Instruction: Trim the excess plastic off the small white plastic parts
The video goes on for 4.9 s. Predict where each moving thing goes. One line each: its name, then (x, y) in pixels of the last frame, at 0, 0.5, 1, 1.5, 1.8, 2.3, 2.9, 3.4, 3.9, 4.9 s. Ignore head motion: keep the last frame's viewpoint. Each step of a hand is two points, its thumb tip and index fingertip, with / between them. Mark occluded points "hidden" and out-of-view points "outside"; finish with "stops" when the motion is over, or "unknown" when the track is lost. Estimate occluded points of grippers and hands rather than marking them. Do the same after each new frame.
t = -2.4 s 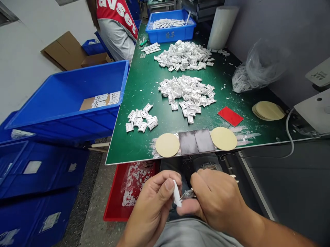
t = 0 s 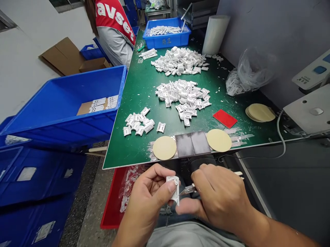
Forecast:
small metal trimming knife: (191, 189) (190, 191) (200, 188) (195, 195) (194, 190) (195, 196) (207, 186) (183, 209) (189, 126) (198, 110)
small white plastic part: (174, 189) (173, 186) (181, 183) (181, 192) (182, 192) (183, 190) (182, 181) (164, 190) (156, 123) (155, 120)
left hand: (178, 180)/(171, 178) (178, 178)/(171, 176) (176, 178)/(175, 169) (176, 179)/(175, 181) (178, 178)/(176, 180) (178, 176)/(176, 180) (175, 181)/(174, 174) (140, 175)/(137, 192) (151, 130)/(141, 111) (159, 123)/(161, 115)
right hand: (179, 212)/(198, 192) (181, 208)/(199, 196) (183, 189)/(186, 201) (185, 224)/(193, 193) (183, 216)/(199, 192) (184, 212)/(202, 199) (188, 181)/(188, 191) (176, 193)/(181, 204) (159, 127)/(166, 127) (194, 112)/(196, 117)

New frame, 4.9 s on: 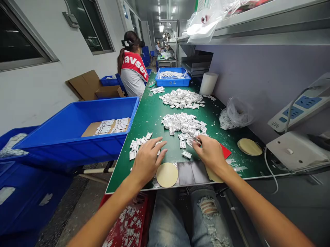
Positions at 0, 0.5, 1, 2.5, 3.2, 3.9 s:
small metal trimming knife: (197, 141) (186, 235) (200, 232) (191, 225) (192, 226) (197, 225)
small white plastic part: (190, 142) (176, 218) (182, 225) (177, 221) stops
left hand: (165, 150)/(167, 143) (172, 220)/(173, 228) (124, 219)/(124, 214) (182, 211)/(174, 212) (180, 210)/(175, 210) (180, 209)/(180, 210)
right hand: (194, 142)/(196, 147) (182, 222)/(184, 230) (189, 223)/(193, 242) (179, 237)/(199, 230) (183, 236)/(203, 235) (187, 238)/(200, 234)

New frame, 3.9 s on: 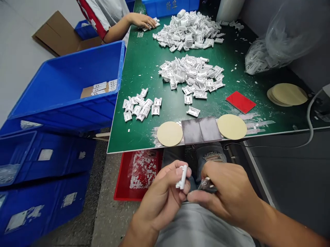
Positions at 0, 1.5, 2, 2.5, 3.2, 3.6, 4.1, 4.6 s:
small metal trimming knife: (206, 184) (208, 183) (201, 182) (172, 168) (191, 175) (190, 177) (200, 177) (198, 180)
small white plastic part: (193, 111) (175, 166) (155, 170) (132, 175) (172, 173) (172, 171) (174, 164) (178, 169)
left hand: (185, 168)/(185, 169) (181, 169)/(174, 160) unknown
right hand: (193, 198)/(208, 190) (187, 182)/(184, 166) (189, 169)/(183, 174) (164, 188)/(165, 171) (179, 199)/(200, 177) (181, 191)/(200, 180) (185, 181)/(187, 186) (189, 203)/(196, 179)

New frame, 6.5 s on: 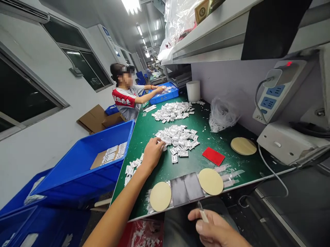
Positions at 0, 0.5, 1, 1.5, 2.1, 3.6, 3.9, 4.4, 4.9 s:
small metal trimming knife: hidden (190, 234) (177, 228) outside outside outside outside stops
small white plastic part: (163, 146) (168, 220) (158, 235) outside outside outside outside outside outside
left hand: (163, 147)/(167, 144) (167, 220)/(165, 217) unknown

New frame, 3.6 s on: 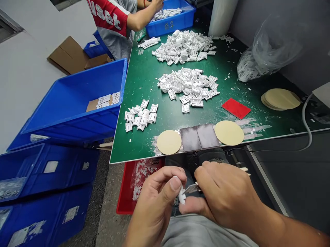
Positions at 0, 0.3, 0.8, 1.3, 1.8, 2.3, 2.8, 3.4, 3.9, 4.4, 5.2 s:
small metal trimming knife: (193, 188) (192, 187) (193, 187) (195, 187) (207, 192) (227, 171) (224, 167) (206, 206) (231, 178) (177, 182) (189, 178)
small white plastic part: (181, 194) (182, 193) (183, 192) (184, 190) (158, 145) (158, 131) (158, 121) stops
small white plastic part: (186, 108) (186, 108) (186, 108) (186, 108) (186, 108) (185, 108) (194, 166) (188, 188) (178, 197) (142, 172) (174, 174)
left hand: (179, 176)/(181, 179) (180, 175)/(182, 177) (181, 174)/(183, 176) (181, 171)/(184, 174) (172, 137)/(171, 129) (186, 107)/(181, 110) (200, 164)/(197, 156) (202, 197)/(183, 159) (181, 201)/(171, 171) (142, 166)/(140, 158) (177, 169)/(174, 162)
right hand: (184, 212)/(202, 189) (183, 206)/(203, 190) (185, 202)/(206, 192) (187, 203)/(207, 191) (200, 212)/(208, 204) (217, 171)/(224, 178) (203, 162)/(199, 173) (202, 189)/(186, 180) (206, 168)/(198, 169) (169, 193)/(170, 179) (183, 194)/(197, 181)

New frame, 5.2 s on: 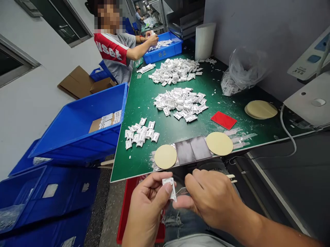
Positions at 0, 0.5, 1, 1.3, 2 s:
small metal trimming knife: (183, 191) (191, 201) (191, 196) (187, 195) (187, 193)
small white plastic part: (170, 188) (170, 186) (177, 187) (176, 190) (175, 190)
right hand: (176, 207)/(192, 194) (183, 214)/(195, 203) (182, 193)/(194, 204) (177, 215)/(191, 196) (177, 201)/(196, 196)

